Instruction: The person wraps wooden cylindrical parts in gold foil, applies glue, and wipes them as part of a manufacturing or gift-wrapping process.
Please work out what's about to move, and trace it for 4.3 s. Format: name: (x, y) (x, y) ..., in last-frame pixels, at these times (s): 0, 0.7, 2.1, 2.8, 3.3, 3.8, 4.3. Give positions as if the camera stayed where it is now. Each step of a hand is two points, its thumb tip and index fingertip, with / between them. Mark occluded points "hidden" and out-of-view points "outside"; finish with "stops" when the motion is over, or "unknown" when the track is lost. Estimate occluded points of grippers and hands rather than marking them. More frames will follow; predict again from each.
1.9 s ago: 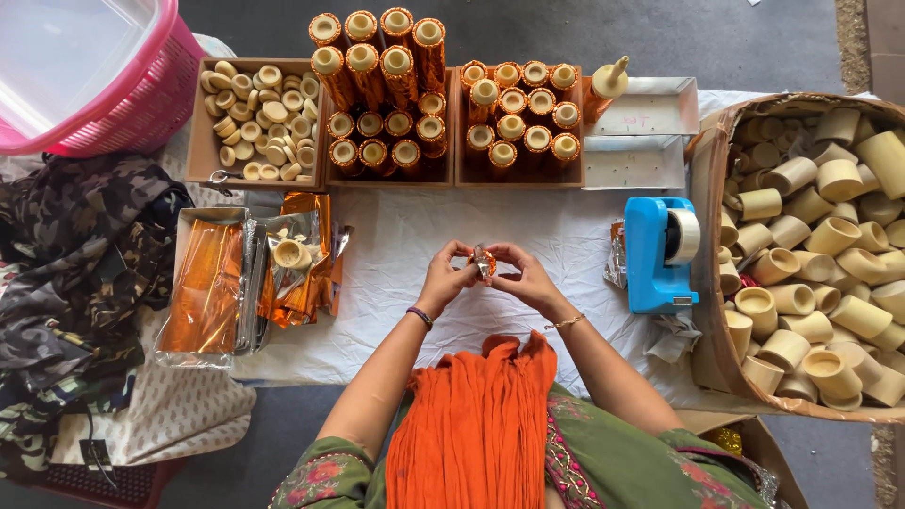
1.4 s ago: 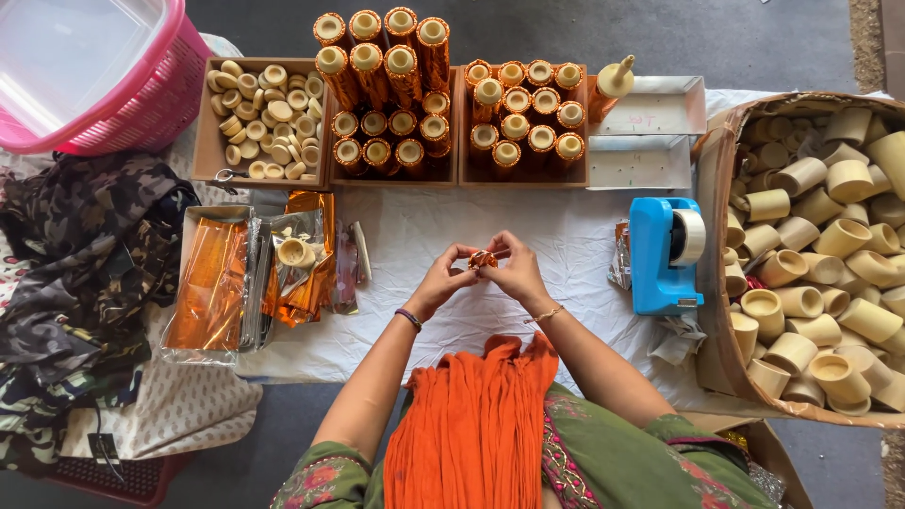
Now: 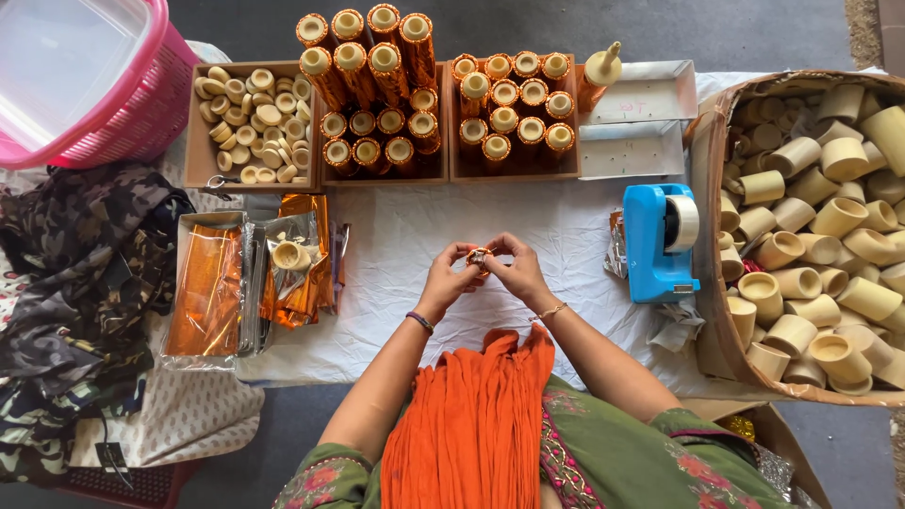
small round wooden cap: hidden hidden hidden hidden (246, 137) (471, 257) (476, 255)
left hand: (479, 264)/(477, 250) (477, 264)/(477, 252) (251, 154)/(253, 142) (270, 154)/(264, 145) (250, 136)/(246, 138) (471, 266)/(470, 245) (467, 256)/(468, 245)

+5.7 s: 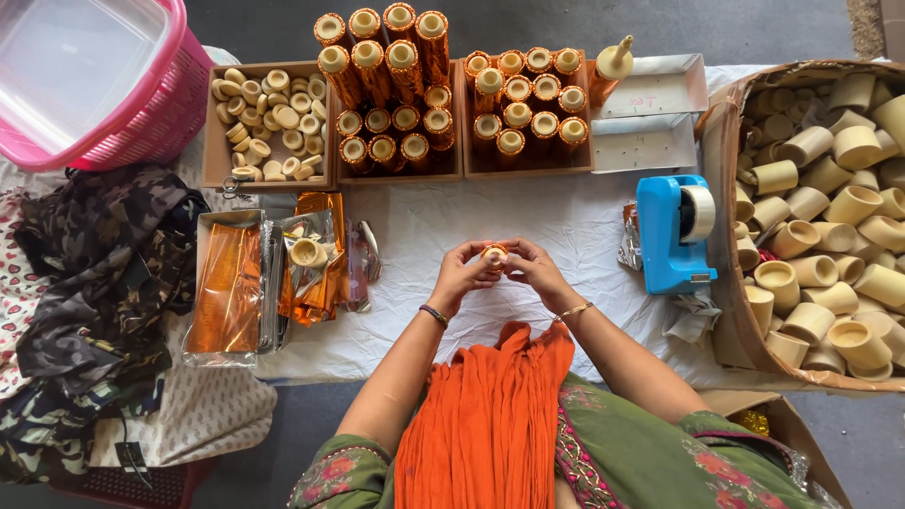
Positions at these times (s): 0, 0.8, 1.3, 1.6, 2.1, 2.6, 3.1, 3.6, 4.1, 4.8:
orange-gold foil-wrapped tube: (492, 260) (512, 245) (517, 248) (518, 248) (530, 254) (667, 88) (661, 69) (532, 55) (444, 70) (441, 68)
small round wooden cap: (493, 256) (535, 222) (547, 227) (531, 242) (538, 246) (684, 77) (676, 55) (550, 37) (448, 54) (440, 48)
left hand: (492, 254)/(492, 246) (455, 244)/(477, 247) (474, 255)/(503, 251) (489, 260)/(482, 226) (529, 294)/(518, 240) (490, 324)/(473, 251) (493, 325)/(476, 252) (493, 324)/(478, 251) (498, 321)/(483, 247) (499, 321)/(484, 247)
right hand: (506, 257)/(498, 250) (536, 235)/(525, 218) (534, 262)/(527, 212) (515, 274)/(525, 232) (534, 279)/(530, 235) (654, 105)/(678, 70) (650, 81)/(669, 54) (529, 79)/(546, 27) (446, 87)/(451, 51) (441, 94)/(462, 37)

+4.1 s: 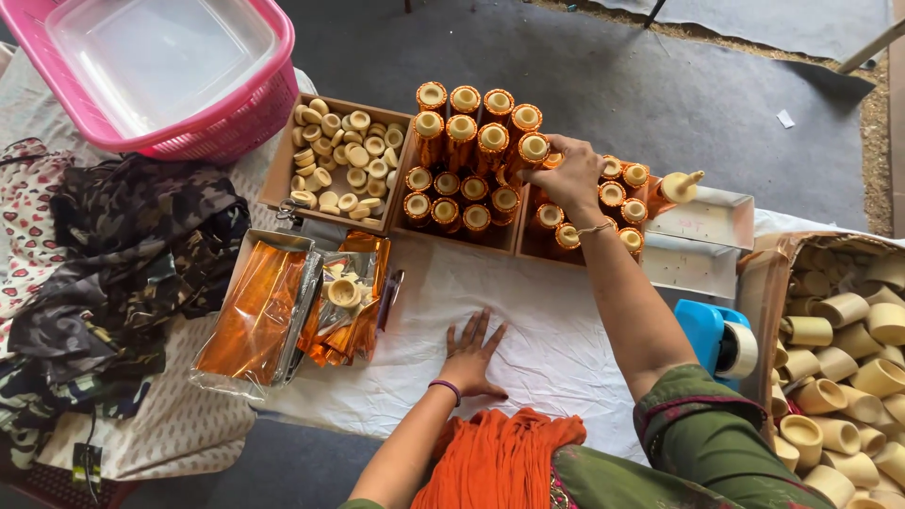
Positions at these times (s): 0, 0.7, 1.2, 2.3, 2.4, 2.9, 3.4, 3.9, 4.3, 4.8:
long bare wooden cylinder: outside outside outside outside outside outside (695, 341) (492, 373) (457, 358) (453, 359)
left hand: (503, 402)/(505, 323) (505, 403)/(507, 324) (500, 403)/(502, 325) (424, 425)/(412, 380) (424, 426)/(411, 380) (427, 425)/(408, 382) (560, 377)/(550, 323) (482, 356)/(475, 346) (453, 345)/(447, 339) (445, 339)/(441, 340)
right hand: (520, 173)/(533, 144) (511, 177)/(545, 133) (577, 260)/(608, 229) (893, 305)/outside (887, 304)/outside (873, 336)/outside (693, 357)/(699, 328) (642, 413)/(650, 398) (632, 415)/(637, 414) (550, 238)/(571, 213)

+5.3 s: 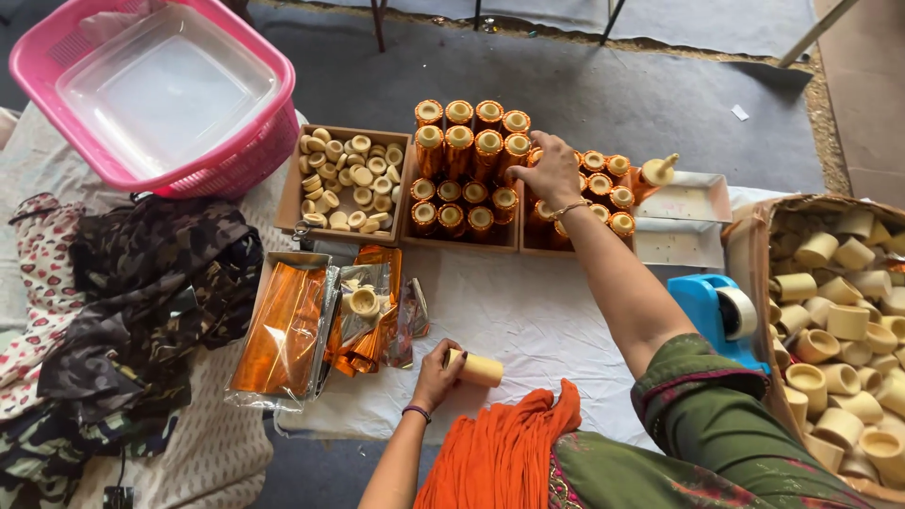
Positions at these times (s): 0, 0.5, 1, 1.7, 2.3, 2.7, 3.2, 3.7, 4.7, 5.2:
long bare wooden cylinder: (474, 369) (474, 368) (474, 368) (474, 368) (473, 367) (482, 350) (481, 336) (543, 333) (523, 344) (539, 340)
small white wiping cloth: (732, 399) (732, 399) (732, 399) (732, 399) (732, 399) (732, 399) (714, 391) (628, 308) (553, 349) (576, 340)
left hand: (465, 352)/(460, 354) (465, 352)/(460, 353) (466, 354)/(461, 355) (465, 352)/(460, 354) (463, 360)/(459, 358) (477, 352)/(466, 337) (473, 339)/(466, 325) (522, 323)/(522, 315) (504, 317)/(509, 323) (530, 327)/(534, 323)
right hand: (510, 170)/(533, 133) (512, 162)/(523, 144) (515, 163)/(525, 139) (520, 169)/(547, 133) (686, 380)/(691, 376) (692, 384)/(709, 373) (696, 398)/(709, 383) (607, 344)/(608, 327) (523, 379)/(526, 320) (536, 377)/(548, 311)

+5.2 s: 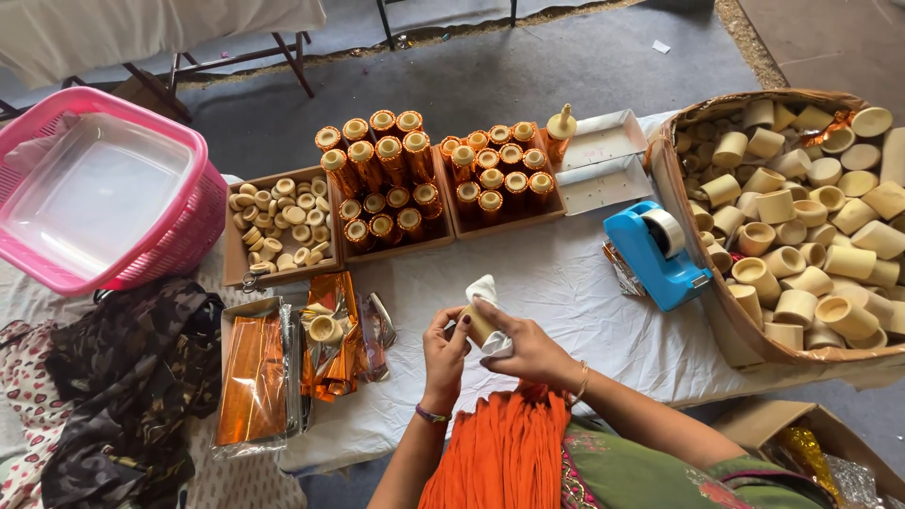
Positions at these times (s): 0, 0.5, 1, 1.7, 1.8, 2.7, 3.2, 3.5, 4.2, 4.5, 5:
long bare wooden cylinder: (478, 327) (490, 339) (499, 347) (504, 325) (505, 316) (497, 346) (494, 319) (481, 335) (472, 327) (473, 337) (473, 339)
small white wiping cloth: (489, 317) (497, 335) (499, 341) (538, 371) (534, 363) (504, 311) (527, 321) (499, 351) (505, 326) (482, 355) (503, 352)
left hand: (467, 317)/(473, 312) (475, 326)/(483, 327) (484, 328)/(492, 329) (489, 312)/(485, 306) (509, 321)/(485, 295) (488, 320)/(498, 321) (492, 326)/(476, 304) (439, 308)/(463, 319) (466, 335)/(459, 323) (430, 332)/(460, 336) (470, 351)/(460, 336)
right hand: (485, 362)/(475, 297) (490, 375)/(484, 305) (495, 383)/(496, 305) (521, 311)/(498, 329) (530, 292)/(503, 312) (502, 321)/(510, 308) (517, 308)/(518, 314) (489, 358)/(499, 346) (505, 322)/(498, 313) (486, 365)/(488, 341) (499, 338)/(501, 320)

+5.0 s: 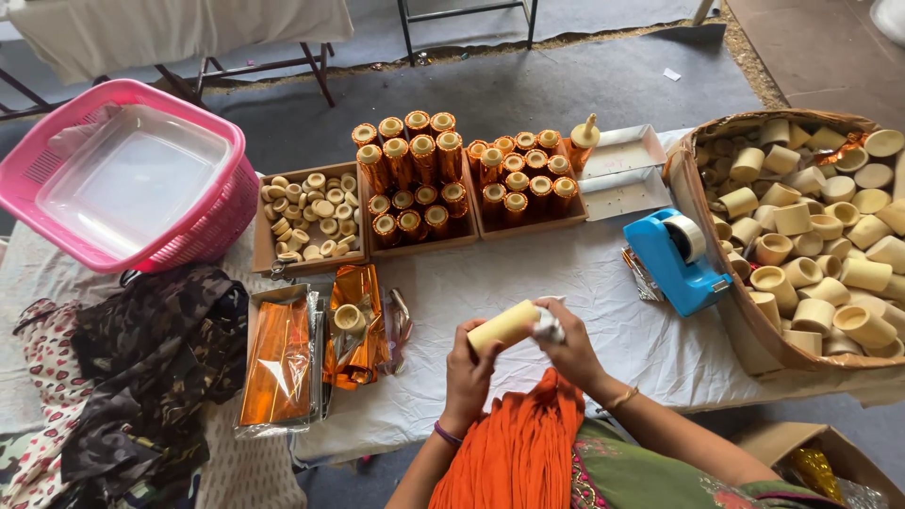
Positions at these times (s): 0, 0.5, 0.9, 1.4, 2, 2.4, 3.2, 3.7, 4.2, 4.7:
long bare wooden cylinder: (502, 328) (506, 342) (500, 342) (497, 336) (500, 330) (525, 318) (545, 299) (550, 308) (547, 304) (559, 317)
small white wiping cloth: (547, 325) (545, 329) (538, 345) (544, 336) (550, 326) (581, 313) (569, 290) (578, 287) (572, 283) (571, 284)
left hand: (499, 339)/(488, 325) (515, 356)/(491, 327) (477, 331)/(490, 337) (474, 330)/(486, 336) (471, 322)/(483, 320) (493, 307)/(505, 322) (529, 312)/(522, 300) (563, 322)/(537, 296) (558, 319)/(537, 285) (570, 314)/(544, 271)
right hand: (526, 328)/(528, 311) (529, 330)/(523, 328) (520, 358)/(527, 340) (518, 348)/(525, 322) (527, 341)/(535, 317) (562, 324)/(559, 303) (554, 296)/(544, 290) (563, 296)/(555, 287) stops

